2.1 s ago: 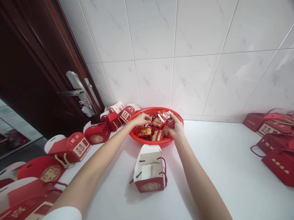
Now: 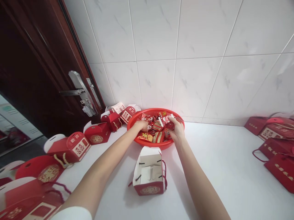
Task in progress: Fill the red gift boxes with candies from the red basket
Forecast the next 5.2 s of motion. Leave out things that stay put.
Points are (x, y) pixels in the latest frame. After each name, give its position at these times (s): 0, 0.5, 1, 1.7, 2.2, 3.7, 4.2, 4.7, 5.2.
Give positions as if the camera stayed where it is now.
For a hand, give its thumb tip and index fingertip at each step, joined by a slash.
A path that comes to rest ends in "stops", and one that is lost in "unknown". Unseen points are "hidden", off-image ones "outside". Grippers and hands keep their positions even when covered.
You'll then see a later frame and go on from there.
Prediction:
bunch of red and white candy packets: (168, 121) (172, 121) (178, 122) (178, 122) (177, 121) stops
right hand: (168, 116)/(171, 115) (172, 116)/(176, 116) (178, 115)/(183, 119) (176, 115)/(180, 118) stops

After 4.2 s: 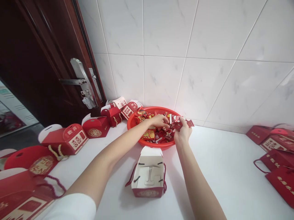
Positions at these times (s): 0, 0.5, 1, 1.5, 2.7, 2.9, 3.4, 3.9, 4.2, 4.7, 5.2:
bunch of red and white candy packets: (179, 123) (179, 122) (179, 122) (179, 122) (180, 136) (176, 139) (172, 143) (169, 142) (170, 147) (171, 151) (163, 153)
left hand: (168, 129)/(167, 126) (172, 125)/(169, 123) (167, 116)/(161, 115) (164, 119)/(159, 118) (159, 131)/(161, 125) (156, 138)/(161, 133) (152, 160)/(166, 145) (157, 146)/(159, 141) (146, 149)/(147, 151) (149, 155)/(155, 156) (138, 159)/(144, 162)
right hand: (180, 115)/(184, 119) (180, 117)/(185, 119) (180, 116)/(185, 119) (179, 116)/(183, 118) (174, 133)/(177, 127) (168, 137)/(171, 131) (161, 143)/(167, 135) (158, 148)/(162, 136) (157, 160)/(161, 149) (157, 146)/(159, 150) (148, 158)/(156, 159)

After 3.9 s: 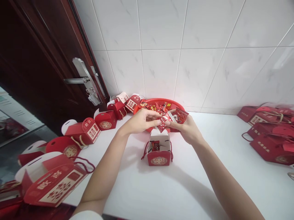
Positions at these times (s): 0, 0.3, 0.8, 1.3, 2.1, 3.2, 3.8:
red gift box with round gold emblem: (159, 152) (159, 152) (159, 152) (161, 152) (161, 161) (163, 158) (159, 161)
bunch of red and white candy packets: (172, 119) (173, 122) (175, 125) (169, 125) (166, 133) (166, 138) (162, 144)
left hand: (164, 123)/(164, 121) (155, 127)/(155, 130) (157, 132)/(161, 134) (148, 137)/(153, 139) (157, 137)/(156, 140) (160, 132)/(163, 135) (148, 138)/(156, 141)
right hand: (165, 121)/(167, 115) (165, 131)/(166, 125) (164, 122)/(166, 126) (159, 129)/(164, 131) (157, 137)/(162, 142) (166, 145)/(162, 147) (164, 145)/(158, 139)

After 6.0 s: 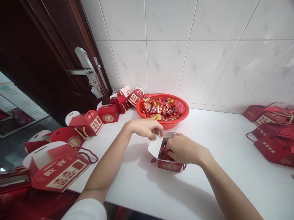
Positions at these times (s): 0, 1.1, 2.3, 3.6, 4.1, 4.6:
red gift box with round gold emblem: (168, 156) (169, 152) (167, 150) (179, 161) (184, 155) (186, 153)
left hand: (154, 139)/(161, 139) (157, 133)/(161, 134) (163, 144)/(162, 129) (175, 148)/(170, 141) (183, 148)/(178, 139) (182, 147)/(181, 139)
right hand: (171, 151)/(173, 158) (185, 145)/(181, 151) (179, 144)/(180, 132) unknown

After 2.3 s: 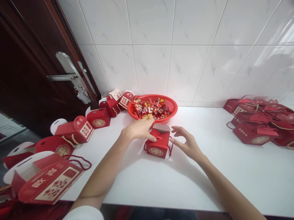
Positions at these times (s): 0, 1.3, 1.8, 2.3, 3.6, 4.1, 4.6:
red gift box with round gold emblem: (158, 142) (169, 150) (174, 146) (175, 144) (273, 152) stops
left hand: (156, 141)/(154, 127) (167, 143)/(163, 137) (174, 142)/(170, 135) (173, 141)/(172, 134) (179, 153)/(181, 153) (176, 154)/(179, 154) (93, 147)/(94, 141)

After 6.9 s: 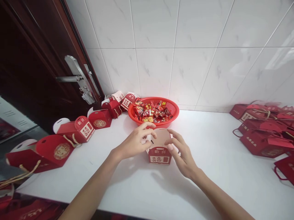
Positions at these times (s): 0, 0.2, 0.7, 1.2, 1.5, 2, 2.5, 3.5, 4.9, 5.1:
yellow and red candy packet: (147, 119) (147, 119) (147, 119) (147, 119) (147, 119) (147, 119) (151, 116) (152, 110) (164, 107) (164, 108)
left hand: (148, 140)/(155, 141) (147, 142)/(158, 145) (159, 161)/(158, 134) (155, 170)/(159, 139) (157, 162)/(161, 139) (148, 112)/(149, 114) (150, 124)/(152, 109) (153, 105)/(153, 106) (154, 105)/(150, 106) (155, 108)/(150, 107)
right hand: (169, 144)/(164, 147) (177, 137)/(177, 143) (172, 143)/(175, 147) (169, 147)/(175, 150) (175, 141)/(174, 146) (178, 136)/(177, 145) (174, 140)/(175, 147) (174, 133)/(174, 139) (163, 106)/(165, 105) (163, 106)/(166, 105)

